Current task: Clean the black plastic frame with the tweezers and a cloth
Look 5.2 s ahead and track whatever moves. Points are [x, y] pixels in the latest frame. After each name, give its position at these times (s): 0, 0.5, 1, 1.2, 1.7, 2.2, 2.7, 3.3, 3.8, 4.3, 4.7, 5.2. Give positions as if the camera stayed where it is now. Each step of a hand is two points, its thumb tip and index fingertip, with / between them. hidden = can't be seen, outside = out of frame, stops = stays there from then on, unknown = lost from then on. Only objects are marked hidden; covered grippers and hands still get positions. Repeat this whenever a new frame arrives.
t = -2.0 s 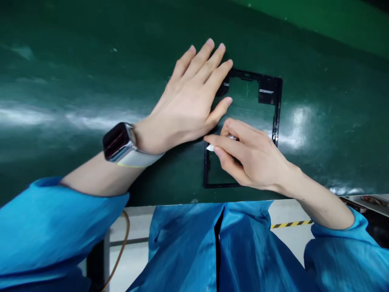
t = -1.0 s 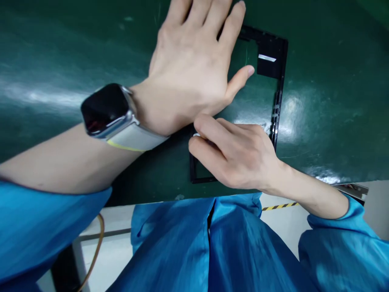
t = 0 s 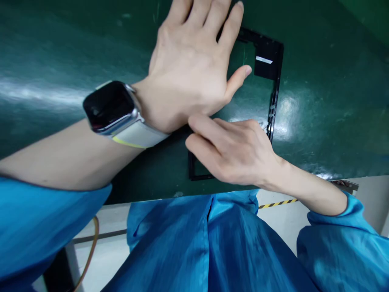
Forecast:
small white cloth: [194, 144] [193, 148] hidden hidden hidden hidden [197, 150] [197, 158] [200, 153] [198, 145] stops
left hand: [250, 66]/outside [251, 68]/outside [253, 67]/outside [253, 67]/outside [256, 68]/outside [253, 65]/outside [248, 69]/outside [252, 72]/[252, 9] [250, 72]/[245, 12] [249, 73]/[243, 10] [250, 73]/[251, 7] [250, 68]/[242, 3]
right hand: [204, 128]/[206, 144] [198, 130]/[201, 144] [207, 127]/[213, 147] [205, 122]/[207, 142] [206, 138]/[209, 151] [208, 132]/[214, 149] [205, 150]/[208, 166] [205, 159]/[211, 172] [221, 147]/[211, 153] [216, 140]/[209, 150] [218, 146]/[210, 158] [211, 141]/[204, 151]

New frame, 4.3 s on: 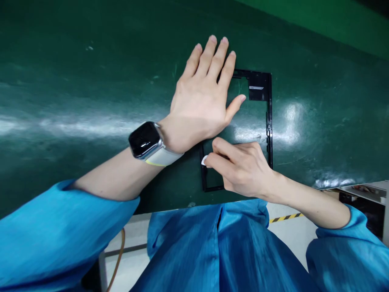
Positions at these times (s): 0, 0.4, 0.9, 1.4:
right hand: [219, 155]/[215, 164] [221, 159]/[216, 170] [216, 156]/[211, 165] [214, 161]/[215, 172]

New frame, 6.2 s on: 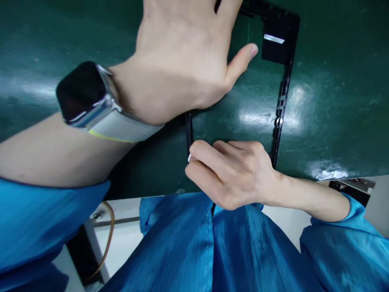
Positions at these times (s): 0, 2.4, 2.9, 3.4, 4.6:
black plastic frame: [238, 96] hidden hidden [240, 95] [244, 150]
small white cloth: [190, 158] [192, 161] [196, 159] [209, 167] [202, 136]
right hand: [204, 156]/[206, 175] [209, 148]/[209, 160] [202, 155]/[209, 175] [229, 143]/[216, 163] [213, 124]/[207, 127]

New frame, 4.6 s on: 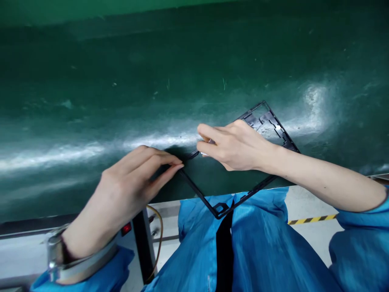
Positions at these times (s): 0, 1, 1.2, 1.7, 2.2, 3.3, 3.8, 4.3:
left hand: [177, 169]/[181, 165] [178, 165]/[176, 168] [173, 167]/[172, 171] [177, 168]/[180, 167] [173, 163]/[172, 167] [180, 163]/[182, 167] [174, 165]/[177, 163] [178, 163]/[183, 163]

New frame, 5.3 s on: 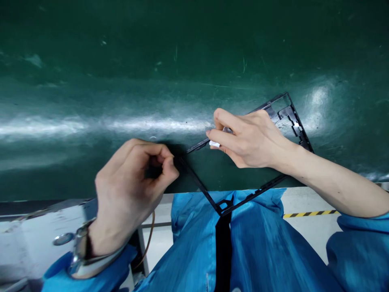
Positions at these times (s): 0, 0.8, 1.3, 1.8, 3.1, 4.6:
left hand: [167, 157]/[170, 159] [180, 154]/[182, 159] unknown
right hand: [220, 136]/[218, 136] [224, 133]/[216, 136] [227, 132]/[218, 136] [217, 136]/[218, 134] [222, 133]/[214, 134] [222, 133]/[218, 135]

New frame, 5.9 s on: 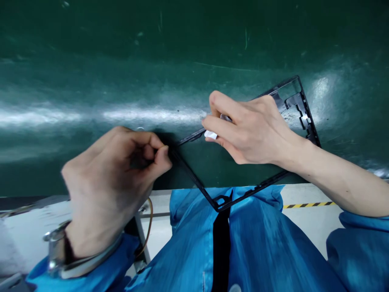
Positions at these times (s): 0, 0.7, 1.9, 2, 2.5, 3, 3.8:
black plastic frame: [251, 144] [251, 144] [251, 144] [251, 144] [250, 145] [260, 157] [214, 63]
small white cloth: [210, 135] [210, 134] [210, 134] [210, 133] [212, 133] [224, 131] [219, 133]
left hand: [165, 144]/[164, 148] [167, 146]/[166, 149] [170, 148]/[175, 148] [169, 148]/[175, 146] [131, 149]/[146, 157] [194, 165]/[201, 156] [189, 43]/outside
right hand: [218, 125]/[218, 126] [216, 125]/[217, 126] [214, 126]/[219, 127] [213, 126]/[218, 126] [213, 125]/[209, 125] [208, 148]/[216, 137] [223, 125]/[215, 129]

